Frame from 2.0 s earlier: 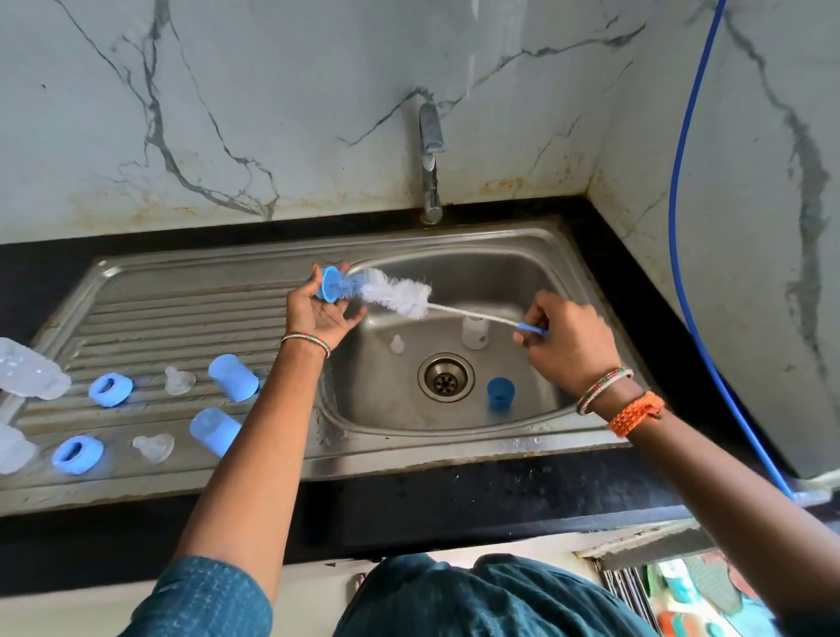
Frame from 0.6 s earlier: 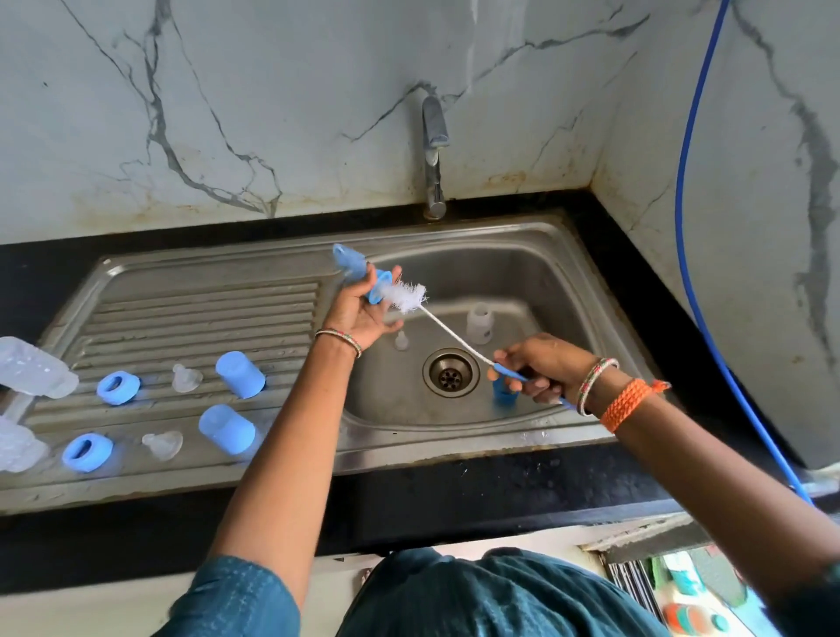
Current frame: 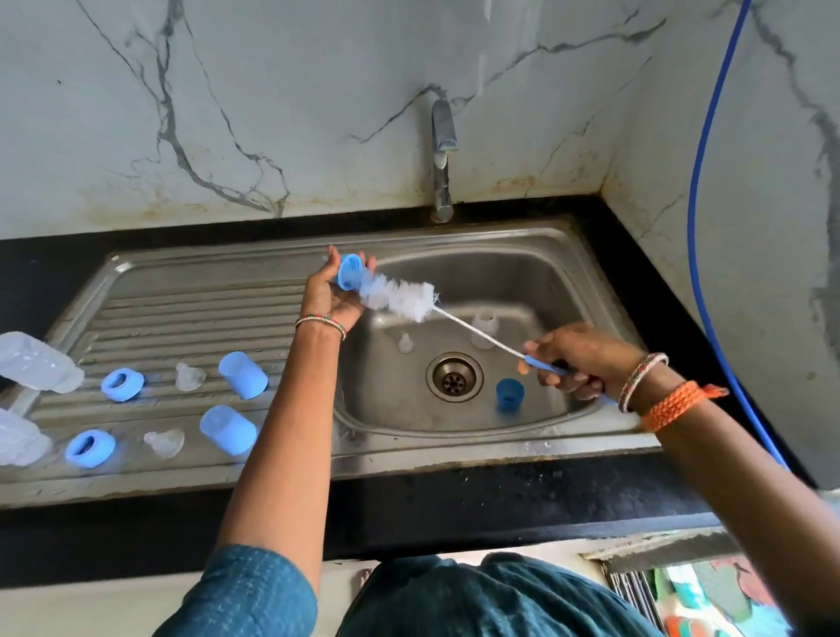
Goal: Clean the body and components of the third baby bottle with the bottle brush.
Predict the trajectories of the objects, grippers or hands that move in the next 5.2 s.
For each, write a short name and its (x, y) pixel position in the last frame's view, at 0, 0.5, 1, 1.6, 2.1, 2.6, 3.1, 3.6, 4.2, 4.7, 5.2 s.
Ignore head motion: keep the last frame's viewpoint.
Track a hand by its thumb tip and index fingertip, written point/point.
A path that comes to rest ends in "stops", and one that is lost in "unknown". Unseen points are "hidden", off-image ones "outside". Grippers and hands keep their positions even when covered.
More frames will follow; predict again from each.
blue and white bottle brush: (424, 303) (424, 308) (488, 307) (436, 273) (436, 265) (436, 268) (459, 278) (459, 258) (421, 281) (425, 290) (423, 292)
blue bottle collar ring: (349, 272) (354, 283) (345, 279) (413, 363) (395, 387) stops
clear bottle nipple: (406, 344) (406, 344) (406, 344) (406, 344) (406, 344) (401, 323) hidden hidden hidden hidden hidden
left hand: (339, 248)/(352, 258) (348, 262)/(360, 269) (335, 253)/(349, 261) (421, 368)/(405, 355) (403, 353)/(389, 337) (396, 320)/(403, 318) (357, 260)/(371, 258) (366, 249)/(380, 257) (336, 257)/(355, 261) (325, 261)/(346, 260) (327, 267)/(342, 268)
right hand: (528, 344)/(525, 363) (532, 336)/(529, 354) (607, 324)/(593, 318) (520, 283)/(518, 279) (513, 277)/(513, 271) (511, 281)/(510, 276) (569, 307)/(553, 297) (593, 294)/(571, 272) (536, 293)/(537, 295) (530, 310)/(533, 309) (521, 329)/(531, 329)

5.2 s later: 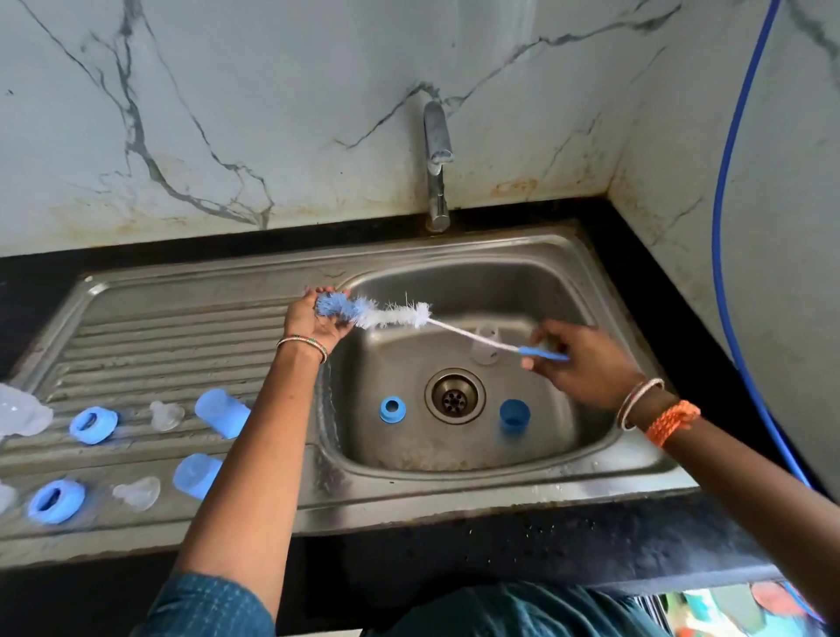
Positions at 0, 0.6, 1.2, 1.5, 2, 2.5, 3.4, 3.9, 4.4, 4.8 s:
blue and white bottle brush: (419, 317) (423, 336) (429, 311) (408, 383) (490, 256) (423, 226) (445, 268) (427, 251) (453, 294) (457, 299)
clear bottle nipple: hidden hidden hidden hidden (372, 315) (388, 360) stops
blue bottle cap: (514, 415) (514, 415) (514, 415) (514, 415) (514, 415) (514, 415) (512, 416) (401, 305) (334, 280) (332, 286)
left hand: (314, 289)/(330, 290) (329, 299)/(350, 296) (327, 305)/(347, 300) (353, 300)/(358, 297) (378, 312)/(390, 304) (383, 363)/(388, 360) (527, 403)/(504, 421) (394, 289)/(407, 300) (327, 269)/(341, 274) (321, 270)/(338, 285)
right hand: (528, 357)/(539, 355) (533, 345)/(535, 334) (544, 338)/(541, 339) (520, 431)/(525, 440) (566, 322)/(568, 347) (504, 273)/(494, 292) (536, 286)/(526, 304) (515, 308)/(518, 309) (572, 339)/(569, 328) (565, 343)/(564, 333)

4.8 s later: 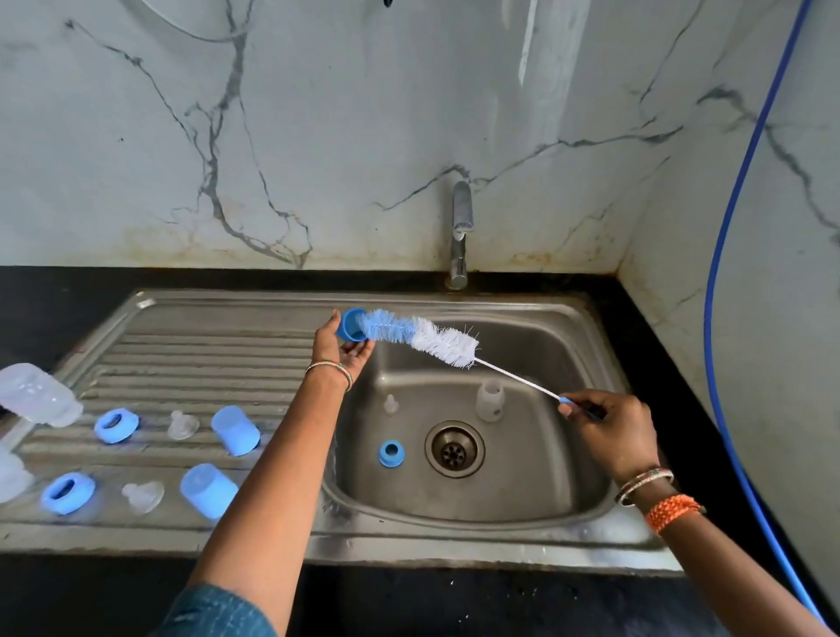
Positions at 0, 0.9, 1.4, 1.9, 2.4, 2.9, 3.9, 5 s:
blue and white bottle brush: (465, 352) (429, 384) (423, 401) (417, 390) (418, 378) (420, 375) (421, 386) (413, 371)
blue bottle cap: (353, 326) (361, 328) (349, 340) (347, 339) (344, 339) (344, 343) (340, 352) (341, 344)
left hand: (345, 311)/(358, 326) (364, 323)/(355, 316) (350, 320)/(354, 327) (341, 318)/(351, 328) (334, 317)/(350, 328) (336, 322)/(346, 334) stops
right hand: (562, 406)/(561, 396) (526, 433)/(522, 445) (521, 442)/(516, 453) (503, 438)/(513, 446) (518, 418)/(522, 424) (524, 411)/(517, 402) (554, 407)/(537, 395) (537, 408)/(517, 401)

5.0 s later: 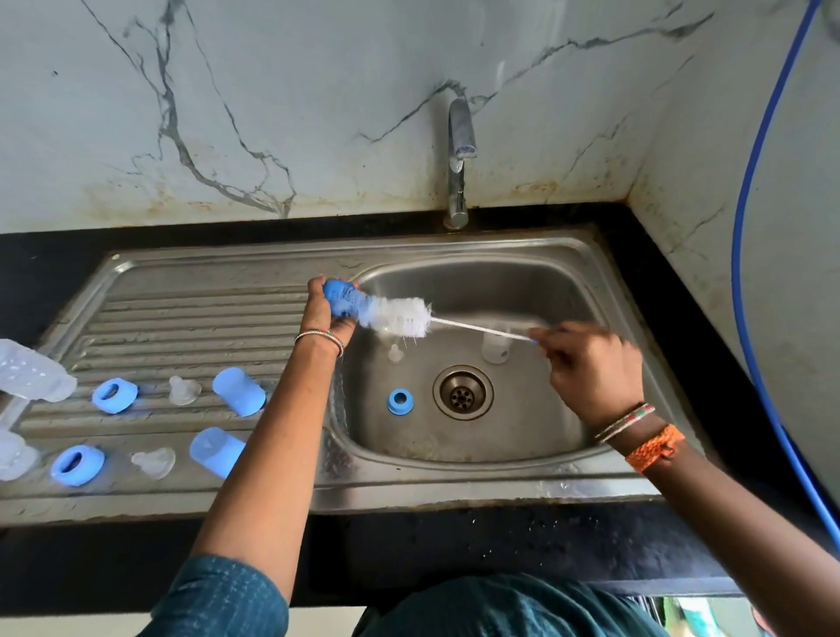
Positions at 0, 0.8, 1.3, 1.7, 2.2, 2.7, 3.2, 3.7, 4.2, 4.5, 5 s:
blue and white bottle brush: (419, 318) (439, 314) (433, 328) (424, 350) (423, 348) (423, 342) (423, 337) (414, 339) (421, 337) (409, 317) (422, 317)
blue bottle cap: (339, 296) (345, 301) (336, 299) (346, 303) (346, 300) (337, 301) (338, 290) (334, 298) (337, 276) (339, 293) (332, 295)
left hand: (328, 276)/(345, 286) (344, 279)/(345, 285) (327, 267)/(340, 283) (345, 280)/(347, 287) (342, 275)/(351, 288) (340, 277)/(343, 285) (332, 266)/(346, 278) (328, 272)/(340, 285) (324, 250)/(345, 260) (335, 269)/(346, 282) (329, 274)/(338, 284)
right hand: (553, 347)/(530, 341) (546, 355)/(535, 365) (530, 361)/(517, 375) (523, 374)/(513, 397) (522, 371)/(505, 390) (524, 364)/(508, 381) (523, 366)/(500, 376) (514, 369)/(487, 370) (524, 382)/(490, 369) (542, 342)/(502, 328) (540, 348)/(547, 329)

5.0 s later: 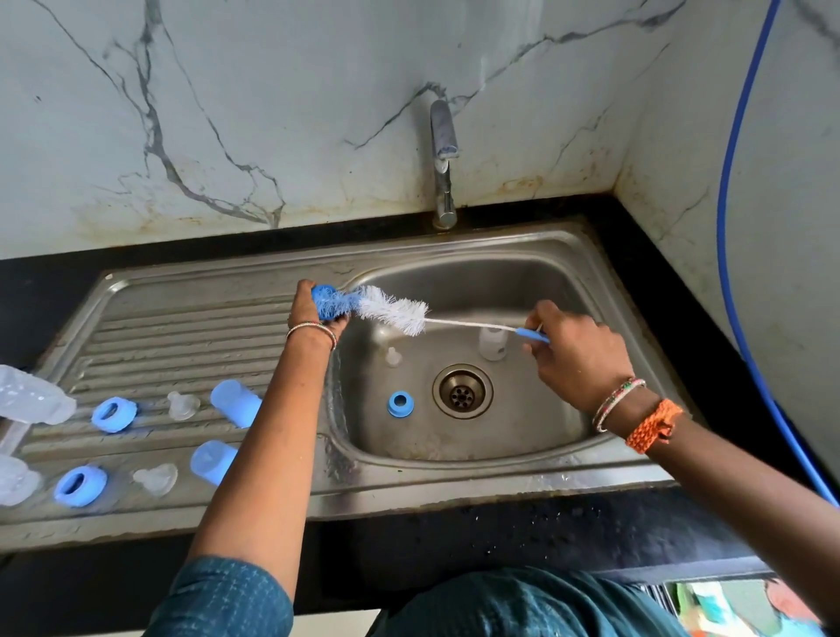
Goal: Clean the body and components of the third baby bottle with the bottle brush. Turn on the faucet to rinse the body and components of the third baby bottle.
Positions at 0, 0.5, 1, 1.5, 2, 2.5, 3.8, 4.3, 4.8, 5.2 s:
blue and white bottle brush: (415, 318) (421, 312) (412, 339) (407, 337) (420, 316) (444, 322) (648, 296) stops
blue bottle cap: (325, 302) (336, 306) (329, 309) (327, 304) (320, 304) (342, 302) (499, 348) (509, 413) (521, 412) (521, 412)
clear baby bottle body: (492, 343) (492, 343) (492, 343) (492, 343) (492, 343) (492, 343) (492, 343) (492, 343) (490, 335) (451, 316)
left hand: (321, 281)/(330, 291) (333, 281)/(337, 291) (326, 279)/(337, 296) (319, 276)/(339, 292) (321, 286)/(317, 290) (339, 281)/(340, 289) (489, 339)/(490, 333) (430, 356)/(436, 351) (418, 352)/(419, 337) (457, 331)/(435, 305)
right hand: (533, 342)/(538, 323) (540, 326)/(543, 325) (524, 350)/(528, 356) (527, 376)/(526, 389) (536, 328)/(524, 328) (568, 379)/(557, 398) (486, 354)/(487, 336) (510, 415)/(506, 395) (500, 348)/(500, 337) (455, 315)/(460, 301)

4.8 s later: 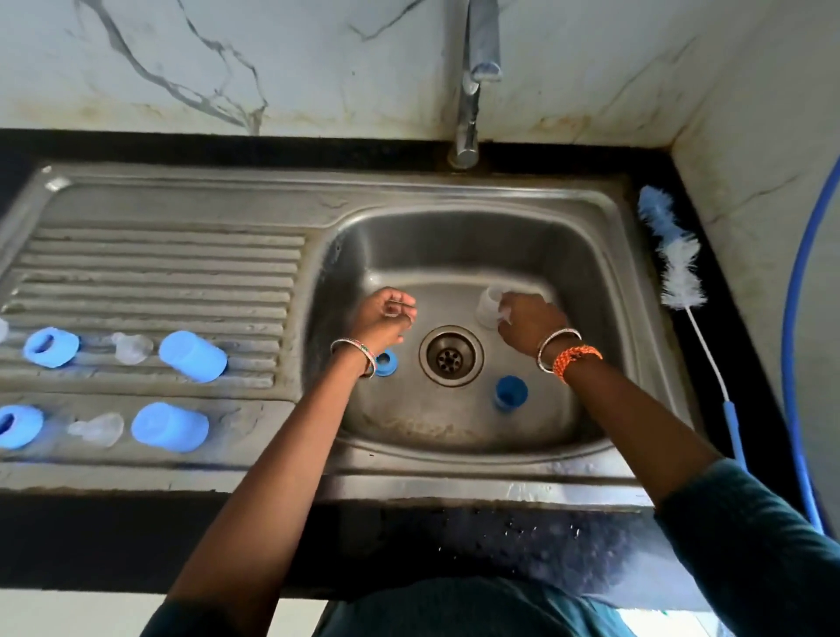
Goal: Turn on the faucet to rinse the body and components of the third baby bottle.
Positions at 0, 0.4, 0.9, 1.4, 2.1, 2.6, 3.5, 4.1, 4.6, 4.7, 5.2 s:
clear baby bottle body: (492, 307) (452, 282) (432, 217) (425, 221) (435, 225) (437, 237) (428, 226) (424, 240) stops
left hand: (408, 318)/(413, 303) (457, 299)/(436, 262) (443, 224)/(440, 211) (436, 224)/(431, 212) (460, 225)/(438, 212) (444, 216)/(436, 232) (428, 225)/(415, 215) (420, 238)/(410, 228) stops
right hand: (501, 323)/(502, 309) (457, 278)/(465, 261) (467, 138)/(458, 146) (464, 147)/(459, 148) (450, 194)/(447, 219) (448, 203)/(447, 205) (470, 196)/(467, 203) (462, 143)/(454, 152) (465, 142)/(460, 148) (463, 144)/(460, 150) (466, 140)/(455, 160)

